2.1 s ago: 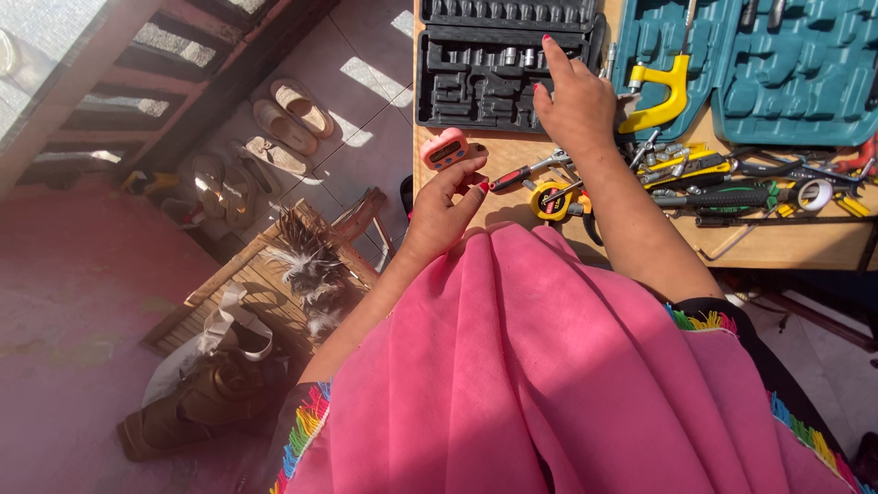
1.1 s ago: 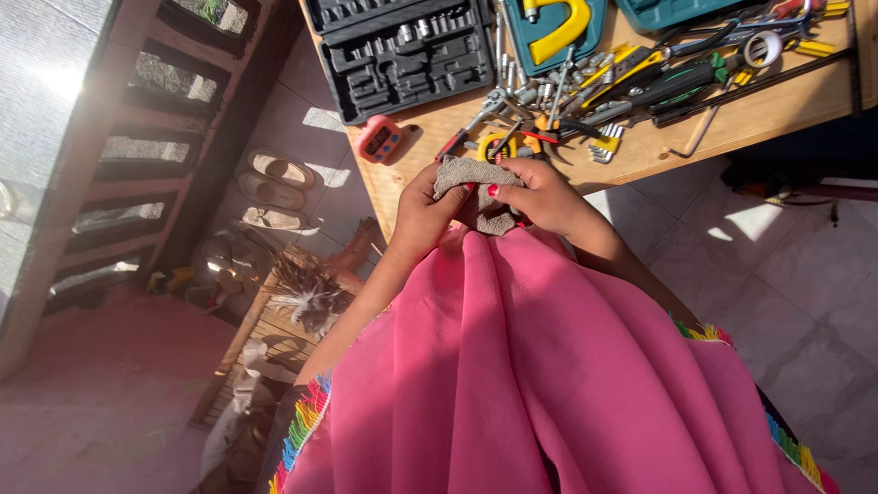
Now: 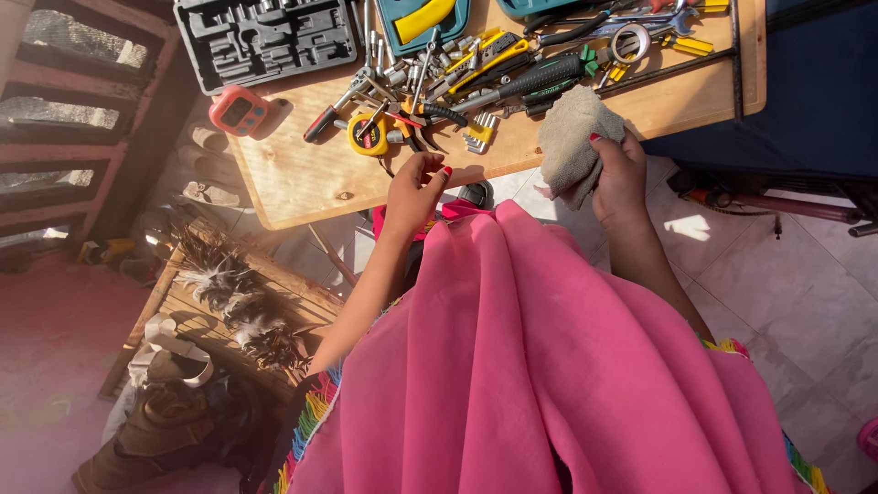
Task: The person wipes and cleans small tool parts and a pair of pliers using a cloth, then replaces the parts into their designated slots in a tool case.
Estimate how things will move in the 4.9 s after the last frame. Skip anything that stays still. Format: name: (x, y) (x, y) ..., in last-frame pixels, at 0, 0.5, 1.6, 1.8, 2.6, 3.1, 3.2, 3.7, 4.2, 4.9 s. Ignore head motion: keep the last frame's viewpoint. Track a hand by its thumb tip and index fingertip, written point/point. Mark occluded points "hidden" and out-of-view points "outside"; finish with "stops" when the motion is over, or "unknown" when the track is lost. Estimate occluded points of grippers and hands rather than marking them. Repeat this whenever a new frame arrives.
grey cloth: (576, 140) (512, 100) (509, 65) (529, 19) (490, 101) (364, 120) (323, 160) (308, 154) (324, 145) (357, 135)
left hand: (444, 174)/(439, 162) (393, 143)/(387, 130) (405, 41)/(397, 44) (450, 27)/(448, 24) (470, 104)/(485, 95) (362, 150)/(367, 143) (329, 158)/(335, 144) (309, 176)/(320, 162) (314, 164)/(328, 173) (348, 153)/(355, 147)
right hand: (598, 140)/(596, 119) (532, 96)/(526, 75) (533, 53)/(524, 44) (537, 55)/(528, 55) (493, 139)/(480, 106) (372, 173)/(368, 157) (352, 189)/(338, 163) (316, 197)/(305, 167) (327, 189)/(317, 172) (375, 165)/(373, 162)

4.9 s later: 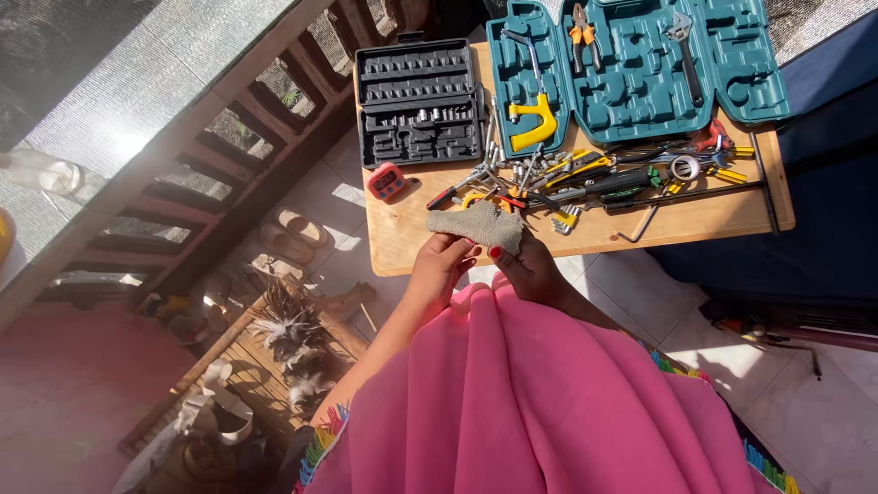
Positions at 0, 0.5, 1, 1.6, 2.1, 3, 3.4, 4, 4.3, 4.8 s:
grey cloth: (479, 225) (538, 230) (492, 235) (373, 282) (311, 331) (330, 322) (389, 317) (506, 331) (520, 328) (493, 345)
left hand: (465, 238)/(470, 234) (514, 241)/(516, 237) (478, 252)/(481, 249) (366, 301)/(352, 288) (326, 349)/(304, 330) (325, 341)/(318, 323) (387, 336)/(380, 319) (503, 349)/(492, 340) (503, 348)/(495, 338) (491, 362)/(481, 345)
right hand: (495, 247)/(489, 246) (556, 251)/(545, 239) (511, 258)/(495, 250) (393, 292)/(379, 294) (330, 329)/(321, 332) (344, 335)/(328, 328) (416, 321)/(403, 325) (535, 335)/(515, 339) (554, 340)/(529, 342) (520, 361)/(501, 359)

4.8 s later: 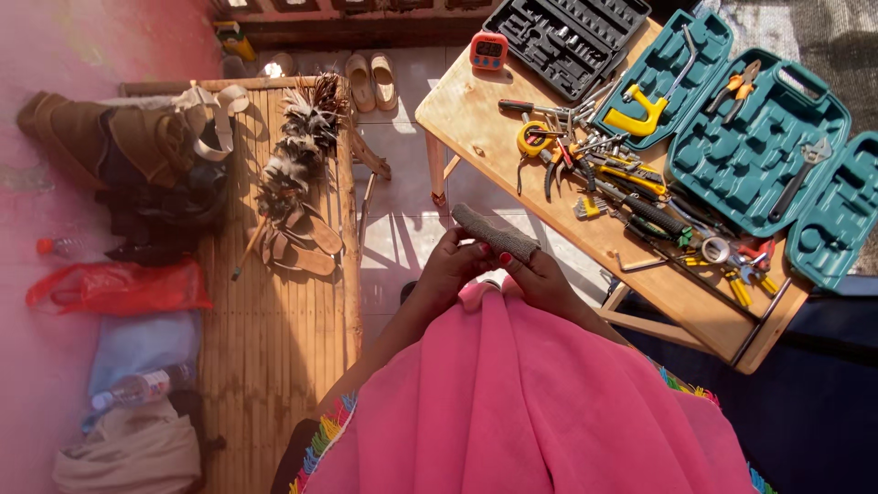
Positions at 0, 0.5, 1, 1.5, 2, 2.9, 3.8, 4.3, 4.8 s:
grey cloth: (494, 233) (431, 221) (422, 235) (472, 250) (551, 263) (632, 256) (561, 237) (591, 243) (580, 245)
left hand: (480, 243)/(482, 231) (419, 232)/(427, 221) (410, 240)/(418, 228) (450, 254)/(455, 241) (528, 267)/(529, 246) (593, 254)/(588, 234) (528, 249)/(538, 243) (555, 252)/(566, 245) (558, 251)/(564, 244)
right hand: (503, 258)/(489, 249) (424, 247)/(417, 229) (415, 257)/(406, 243) (455, 278)/(451, 264) (542, 289)/(535, 277) (634, 290)/(612, 273) (576, 257)/(557, 245) (588, 267)/(573, 255) (587, 269)/(578, 246)

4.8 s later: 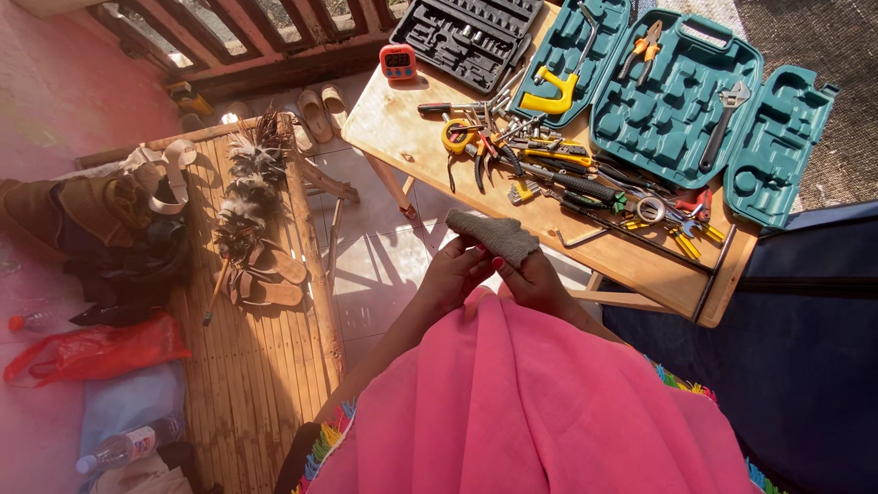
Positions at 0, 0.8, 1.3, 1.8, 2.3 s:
grey cloth: (495, 236) (498, 231) (516, 251) (518, 254) (504, 251)
small silver socket: (488, 243) (481, 232) (498, 223) (507, 241) (484, 236)
left hand: (481, 246)/(487, 239) (479, 242)/(474, 223) (504, 239)/(498, 218) (500, 253)/(496, 229) (486, 250)/(478, 230)
right hand: (500, 258)/(489, 238) (516, 239)/(494, 239) (541, 239)/(511, 234) (521, 240)/(495, 242) (515, 244)/(489, 239)

